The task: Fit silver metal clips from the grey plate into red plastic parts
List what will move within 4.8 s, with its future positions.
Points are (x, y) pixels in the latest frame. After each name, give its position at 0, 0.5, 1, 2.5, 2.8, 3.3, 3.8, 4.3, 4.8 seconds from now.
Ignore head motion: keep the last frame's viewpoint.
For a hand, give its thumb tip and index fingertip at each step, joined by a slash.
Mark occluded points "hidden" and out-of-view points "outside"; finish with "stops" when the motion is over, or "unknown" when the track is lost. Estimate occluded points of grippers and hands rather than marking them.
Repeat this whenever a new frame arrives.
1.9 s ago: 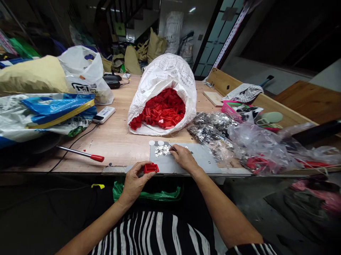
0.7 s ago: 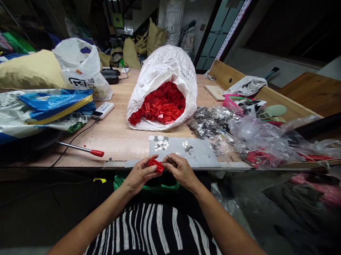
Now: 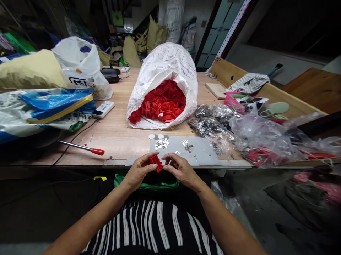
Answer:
red plastic part: (156, 163) (153, 156) (153, 156) (152, 163) (153, 165) (154, 166) (151, 181) hidden hidden
small yellow-handled screwdriver: (167, 161) (164, 160) (162, 162) (165, 166) (165, 167) (166, 167) (182, 155) (179, 152) (178, 153)
silver metal clip: (161, 164) (156, 156) (156, 156) hidden hidden hidden hidden hidden hidden
left hand: (157, 165)/(159, 153) (156, 162)/(158, 151) (156, 161)/(159, 152) (149, 159)/(153, 158) (150, 159)/(154, 160) (151, 160)/(155, 161) (155, 179)/(151, 181) (161, 165)/(163, 163) (161, 120)/(165, 114)
right hand: (164, 166)/(162, 159) (164, 162)/(160, 158) (163, 162)/(159, 161) (161, 170)/(156, 157) (162, 170)/(157, 160) (162, 170)/(157, 162) (179, 156)/(178, 153) (177, 152)/(175, 151) (176, 153)/(175, 152)

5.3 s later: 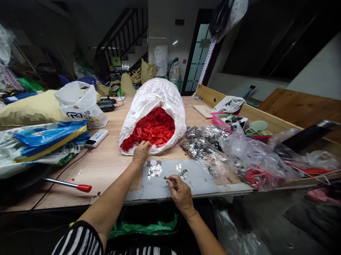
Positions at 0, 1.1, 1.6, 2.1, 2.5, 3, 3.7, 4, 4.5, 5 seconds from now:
red plastic part: hidden (145, 192) (146, 203) (145, 210) (146, 212) (147, 211) (146, 207) (148, 201) (147, 203) (147, 205)
small yellow-handled screwdriver: (171, 180) (161, 189) (158, 194) (157, 202) (158, 204) (159, 205) (161, 203) stops
left hand: (151, 147)/(151, 147) (141, 189)/(142, 181) (143, 196)/(146, 191) (145, 200)/(146, 200) (147, 202)/(148, 201) (147, 202)/(147, 201) (148, 200)/(147, 200) (145, 195)/(149, 190) (150, 214)/(148, 195) (150, 209)/(149, 198)
right hand: (169, 180)/(168, 179) (153, 191)/(154, 192) (153, 196)/(152, 196) (153, 204)/(149, 206) (155, 206)/(151, 208) (156, 206)/(152, 211) (155, 210)/(151, 203) (155, 207)/(153, 204) (156, 204)/(155, 202) (155, 205)/(152, 202)

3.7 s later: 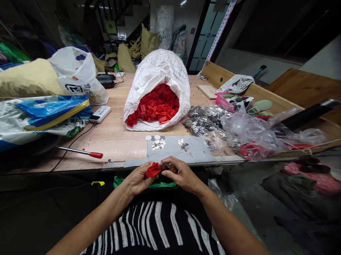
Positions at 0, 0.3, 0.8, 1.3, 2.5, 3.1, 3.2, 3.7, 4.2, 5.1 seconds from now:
left hand: (156, 165)/(154, 165) (153, 160)/(157, 157) (158, 174)/(157, 160) (158, 171)/(158, 162) (156, 171)/(160, 165) (153, 170)/(157, 163) (154, 170)/(158, 163) (156, 172)/(158, 165) (158, 173)/(158, 165) (157, 175)/(153, 167)

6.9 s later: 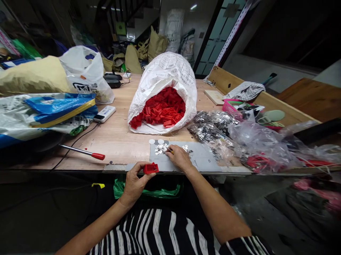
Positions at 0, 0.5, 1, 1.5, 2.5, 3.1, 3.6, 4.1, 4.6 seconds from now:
red plastic part: (151, 169) (151, 169) (151, 171) (151, 168) (154, 163) (153, 162) (154, 162) (153, 160) (155, 168)
small yellow-handled screwdriver: (169, 149) (167, 156) (164, 163) (166, 162) (164, 169) (161, 166) (163, 168) (167, 163) (166, 169)
silver metal clip: hidden (162, 158) (157, 166) hidden hidden hidden hidden hidden hidden
left hand: (154, 172)/(150, 165) (154, 172)/(151, 164) (155, 174)/(154, 166) (154, 172)/(153, 164) (155, 168)/(160, 157) (154, 167)/(158, 158) (155, 167)/(159, 157) (157, 163)/(154, 152) (152, 162)/(155, 162)
right hand: (167, 153)/(168, 152) (162, 159)/(163, 160) (157, 166)/(161, 168) (160, 164)/(162, 167) (164, 169)/(161, 169) (160, 168)/(158, 167) (163, 169)/(161, 168) (168, 165)/(163, 160) (163, 172)/(157, 162)

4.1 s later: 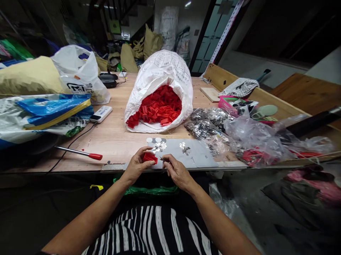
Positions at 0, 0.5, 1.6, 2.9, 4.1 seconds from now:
red plastic part: (150, 158) (153, 165) (149, 182) hidden hidden
small yellow-handled screwdriver: (165, 160) (163, 166) (191, 153) (187, 154) (182, 154)
left hand: (154, 161)/(152, 150) (150, 160)/(153, 160) (150, 179)/(148, 176) (165, 125)/(167, 120) (152, 145)/(154, 140)
right hand: (166, 162)/(160, 158) (160, 169)/(154, 160) (191, 156)/(190, 155) (184, 154)/(184, 154) (177, 154)/(176, 153)

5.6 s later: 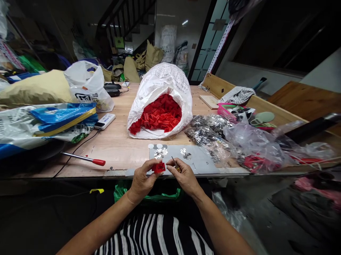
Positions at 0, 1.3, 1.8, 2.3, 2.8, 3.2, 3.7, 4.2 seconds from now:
red plastic part: (159, 168) (151, 170) (148, 167) (151, 167) (154, 168) stops
small yellow-handled screwdriver: (176, 164) (171, 161) (166, 154) (166, 163) (166, 167) (167, 166) (164, 171) (163, 171)
left hand: (161, 173)/(160, 161) (154, 173)/(149, 167) (151, 171)/(149, 163) (154, 170)/(151, 161) (156, 174)/(156, 161) (156, 172)/(154, 159) (156, 172)/(158, 162) (157, 171)/(158, 162)
right hand: (168, 165)/(167, 166) (163, 164)/(164, 165) (164, 156)/(165, 156) (161, 166)/(159, 165) (159, 168)/(161, 167) (164, 167)/(162, 169) (165, 171)/(161, 169) (164, 172)/(160, 171)

